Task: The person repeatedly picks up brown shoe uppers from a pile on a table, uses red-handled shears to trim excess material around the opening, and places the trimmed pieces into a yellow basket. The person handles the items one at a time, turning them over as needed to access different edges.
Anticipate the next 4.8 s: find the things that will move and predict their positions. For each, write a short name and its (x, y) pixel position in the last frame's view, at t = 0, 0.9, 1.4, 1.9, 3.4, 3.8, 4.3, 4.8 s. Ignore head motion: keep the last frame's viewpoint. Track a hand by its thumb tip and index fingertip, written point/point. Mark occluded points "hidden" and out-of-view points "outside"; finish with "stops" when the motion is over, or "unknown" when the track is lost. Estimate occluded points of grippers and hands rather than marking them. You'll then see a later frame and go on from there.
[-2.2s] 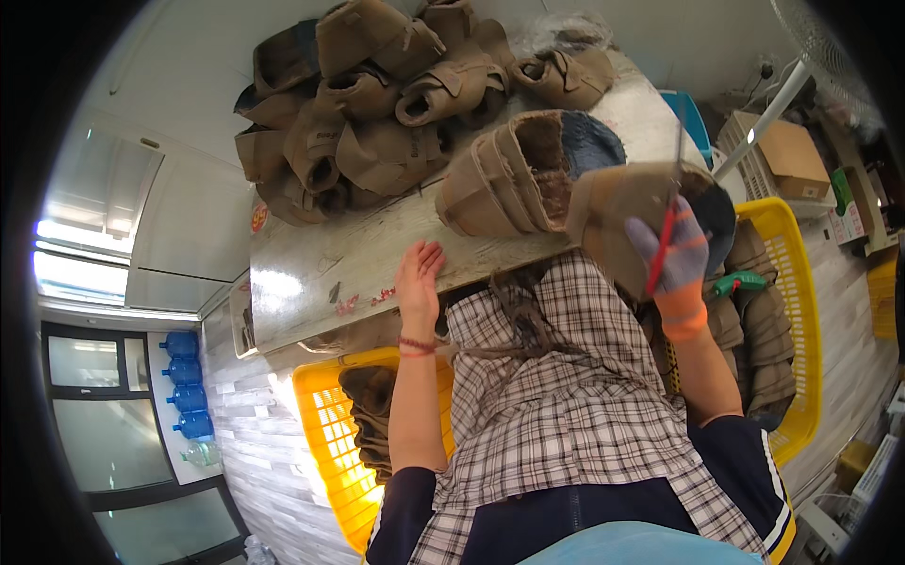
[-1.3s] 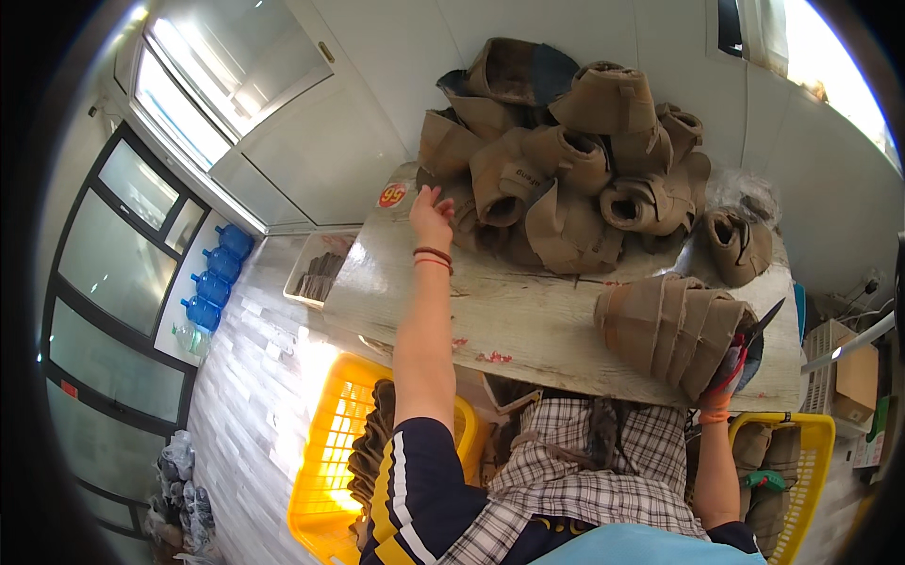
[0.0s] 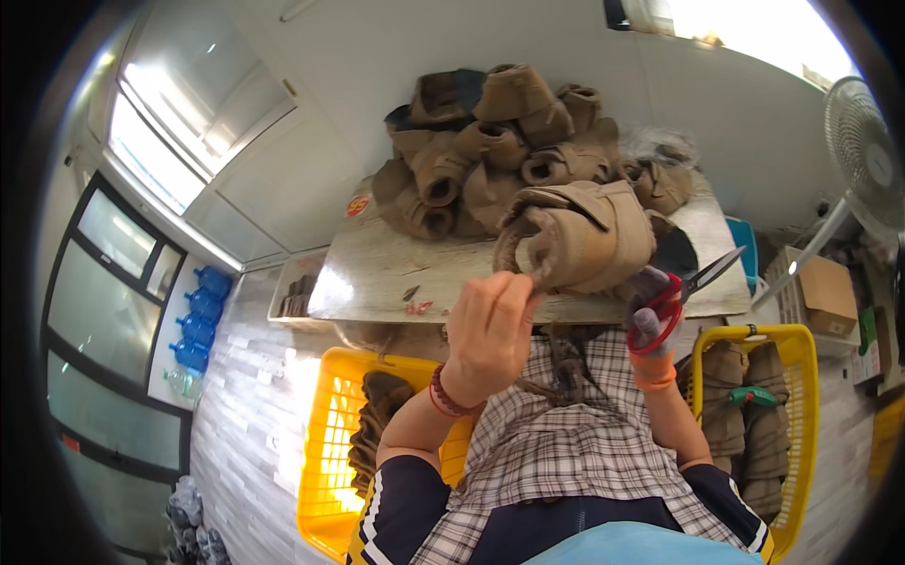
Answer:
red-handled shears: (682, 290) (707, 261) (688, 255) (701, 274) (685, 328) (722, 340) (761, 356) (707, 409)
nested stack of brown shoe uppers: (592, 256) (594, 252) (605, 258) (613, 257) (601, 251) stops
brown shoe upper: (577, 237) (696, 274) (680, 267) (688, 269) (671, 267) stops
brown shoe upper: (441, 169) (441, 169) (441, 169) (434, 171) (614, 321) (665, 319) (716, 313) (661, 379)
left hand: (533, 295)/(529, 278) (511, 248)/(517, 254) (513, 232)/(511, 239) (412, 198)/(406, 195) (554, 324)/(550, 273) (640, 363)/(622, 299) (673, 341)/(670, 298) (620, 395)/(616, 377)
right hand: (644, 316)/(650, 274) (685, 265)/(697, 251) (669, 259)/(668, 256) (691, 282)/(682, 280) (654, 363)/(632, 303) (689, 360)/(678, 305) (719, 370)/(721, 321) (673, 423)/(678, 407)

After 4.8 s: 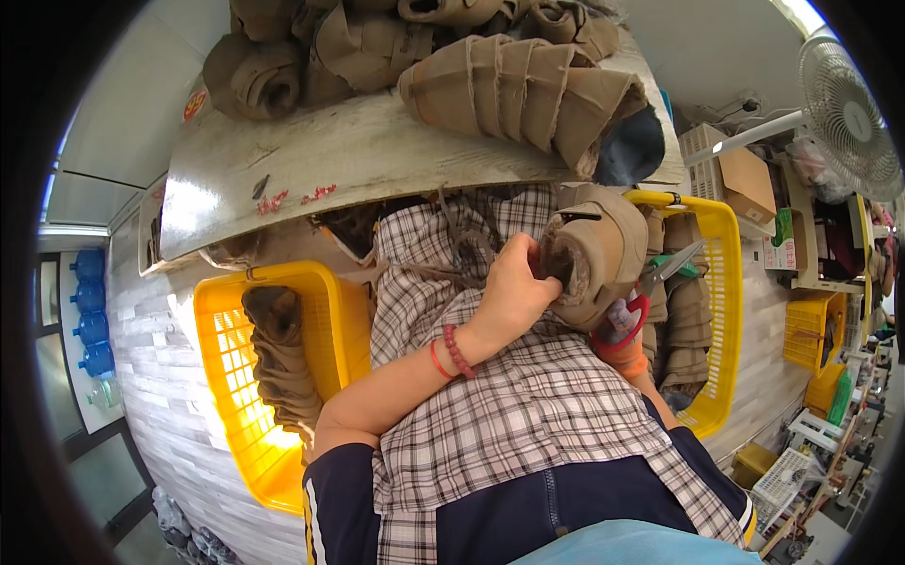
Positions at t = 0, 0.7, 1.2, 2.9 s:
red-handled shears: (643, 287) (591, 289) hidden (634, 325)
brown shoe upper: (594, 254) (613, 270) (621, 272) (550, 278)
left hand: (551, 279)/(542, 255) (560, 285)/(552, 262) (559, 284)/(555, 261) (572, 262)/(562, 264)
right hand: (607, 301)/(607, 279) (607, 309)/(620, 292) (604, 317)/(617, 303) (636, 354)/(654, 335)

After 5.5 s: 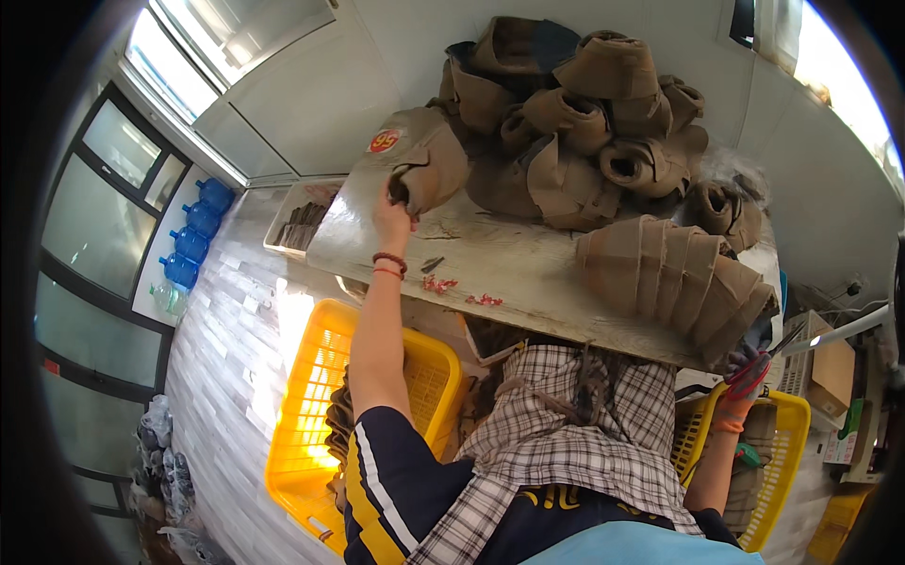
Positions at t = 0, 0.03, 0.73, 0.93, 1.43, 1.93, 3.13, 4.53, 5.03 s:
red-handled shears: (764, 360) (765, 360) (734, 419) (719, 435) (794, 437) (776, 327) (672, 345) (811, 395) (780, 349)
nested stack of brown shoe uppers: (665, 275) (665, 275) (665, 275) (665, 275) (673, 276) (667, 278) (696, 294) (705, 282) (685, 274)
brown shoe upper: (428, 167) (423, 177) (575, 401) (631, 419) (758, 426) (759, 334) (778, 361) hidden hidden
brown shoe upper: (570, 188) (570, 188) (570, 188) (570, 188) (570, 188) (570, 188) (552, 352) (798, 392) (774, 332)
left hand: (402, 201)/(395, 183) (398, 203)/(395, 187) (494, 409)/(502, 403) (539, 406)/(550, 410) (678, 312)/(684, 288) (646, 243)/(643, 219) (515, 402)/(529, 397) (693, 236)/(684, 193) (663, 213)/(660, 199)
right hand: (769, 357)/(750, 344) (771, 361)/(753, 347) (702, 431)/(703, 410) (676, 453)/(689, 426) (761, 421)/(778, 405) (747, 325)/(749, 316) (639, 358)/(654, 341) (796, 382)/(807, 374) (774, 337)/(773, 324)

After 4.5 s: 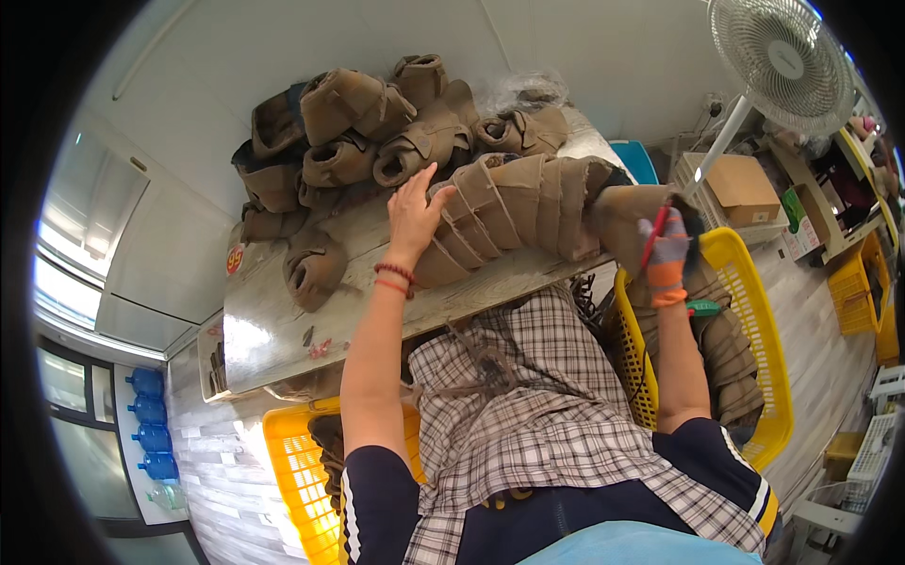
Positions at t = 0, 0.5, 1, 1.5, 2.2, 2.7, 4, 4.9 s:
red-handled shears: (662, 219) (618, 209) (653, 258) (550, 303) (498, 372) (488, 370) (607, 181) (651, 249)
nested stack of brown shoe uppers: (509, 209) (498, 215) (499, 212) (499, 212) (499, 212) (499, 212) (503, 214) (492, 215)
brown shoe upper: (636, 226) (594, 201) (596, 205) (596, 205) (596, 205) (596, 205) hidden hidden
brown shoe upper: (314, 268) (314, 268) (294, 294) (401, 357) (461, 353) (464, 355) (618, 211) (624, 209)
brown shoe upper: (349, 105) (349, 105) (349, 105) (349, 105) (349, 105) (349, 105) (349, 105) (228, 130)
left hand: (452, 190)/(433, 165) (427, 191)/(422, 182) (279, 319)/(271, 313) (334, 401)/(339, 389) (386, 393)/(390, 376) (390, 395)/(394, 376) (450, 206)/(436, 186) (195, 192)/(192, 186)
right hand: (636, 221)/(645, 208) (603, 204)/(599, 195) (650, 246)/(638, 237) (532, 326)/(520, 305) (513, 388)/(523, 363) (500, 391)/(515, 366) (583, 203)/(583, 184) (638, 252)/(631, 238)

